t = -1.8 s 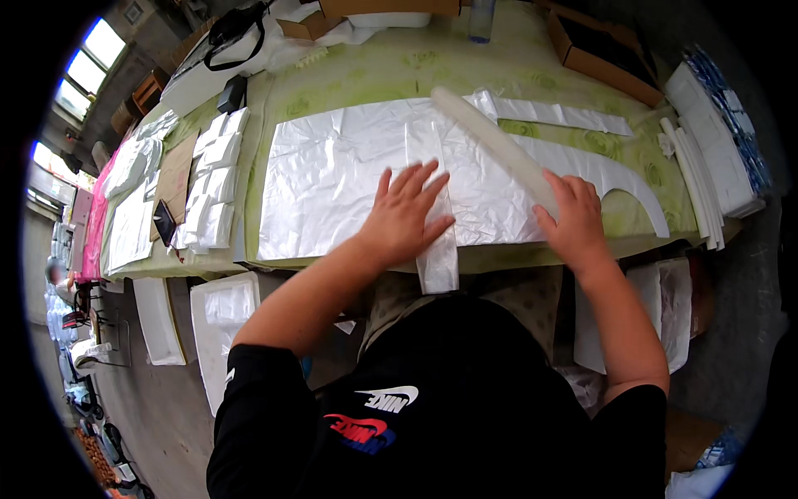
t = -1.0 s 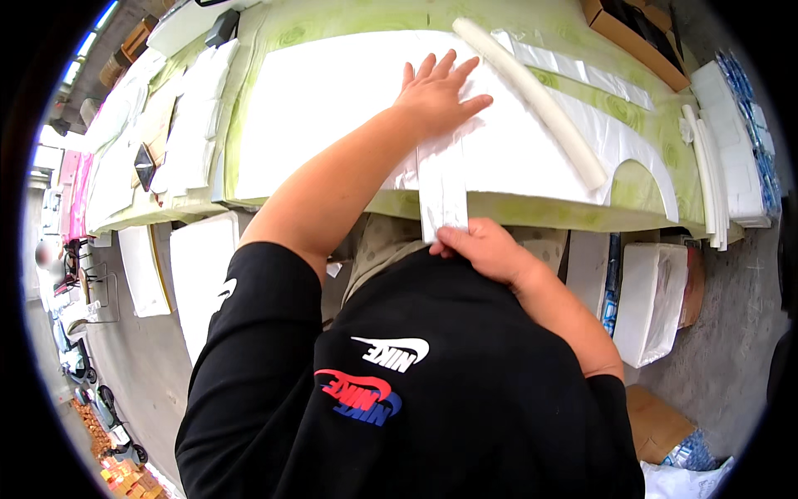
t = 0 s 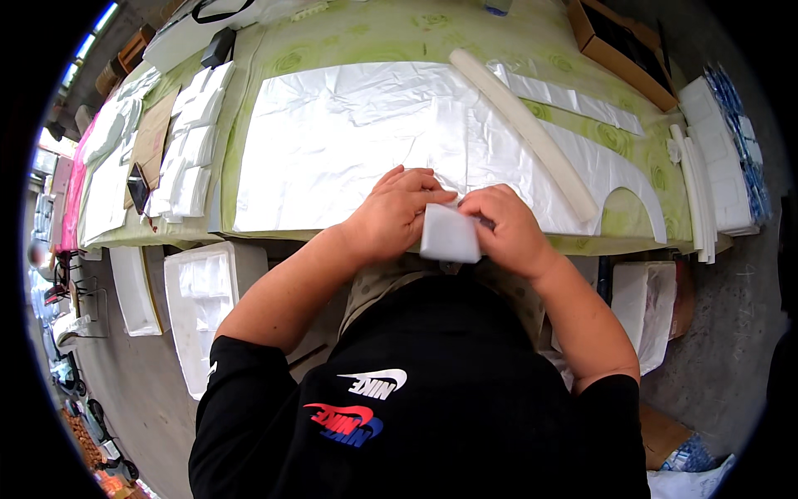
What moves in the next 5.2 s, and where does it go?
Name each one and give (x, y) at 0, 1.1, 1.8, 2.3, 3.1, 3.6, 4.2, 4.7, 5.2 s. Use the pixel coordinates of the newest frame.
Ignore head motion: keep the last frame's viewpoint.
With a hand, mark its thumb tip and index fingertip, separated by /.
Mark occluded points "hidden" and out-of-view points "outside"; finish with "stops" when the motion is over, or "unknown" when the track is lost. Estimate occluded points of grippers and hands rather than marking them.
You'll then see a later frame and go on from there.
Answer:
small folded white plastic piece: (449, 200) (448, 224) (455, 189) (460, 186) (416, 250) (176, 143) (177, 180) (193, 190) (194, 183)
left hand: (426, 211)/(448, 183) (412, 234)/(445, 202) (441, 186)/(427, 176) (457, 227)/(462, 188) (400, 241)/(406, 240) (187, 131)/(171, 125) (189, 180)/(172, 173) (214, 189)/(187, 172) (211, 189)/(190, 192)
right hand: (472, 223)/(465, 205) (474, 263)/(474, 237) (472, 186)/(481, 199) (471, 187)/(476, 154) (455, 227)/(454, 215) (457, 238)/(456, 232) (477, 252)/(476, 247) (483, 259)/(481, 254) (481, 247)/(479, 242)

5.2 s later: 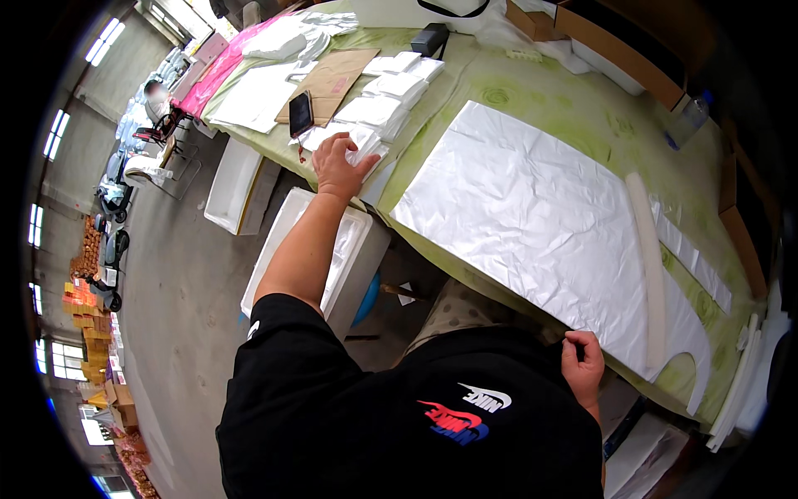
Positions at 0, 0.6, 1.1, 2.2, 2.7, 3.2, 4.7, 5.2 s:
long cream plastic roll: (651, 266) (644, 269) (614, 302) (623, 293) stops
large white plastic apron sheet: (570, 228) (570, 228) (570, 228) (562, 255) (568, 248) (570, 249) (565, 262) (568, 243)
left hand: (375, 159)/(354, 149) (477, 211)/(484, 178) (615, 334)/(635, 314) (583, 260)/(588, 237) (583, 254)/(589, 230) (585, 255)/(590, 231) (582, 255)/(591, 233) (564, 222)/(569, 197)
right hand: (567, 343)/(568, 338) (627, 358)/(643, 339) (577, 380)/(601, 358) (701, 293)/(707, 287) (704, 290)/(709, 285) (698, 281)/(709, 287) (689, 366)/(703, 363) (668, 385)/(686, 376)

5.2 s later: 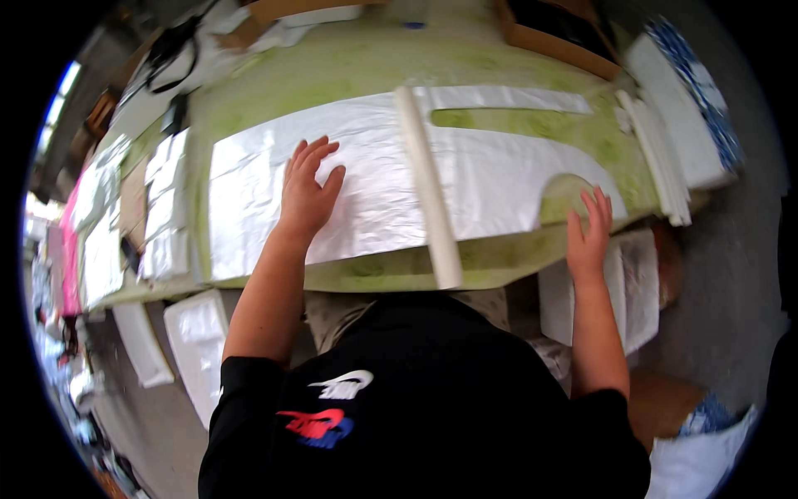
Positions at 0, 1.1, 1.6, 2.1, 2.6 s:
left hand: (339, 170)/(331, 147) (209, 245)/(181, 242) (211, 276)/(221, 271) (242, 278)/(252, 271) (296, 273)/(308, 259)
right hand: (571, 213)/(582, 193) (559, 232)/(567, 219) (550, 234)/(544, 225) (552, 230)/(540, 221) (518, 224)/(499, 215)

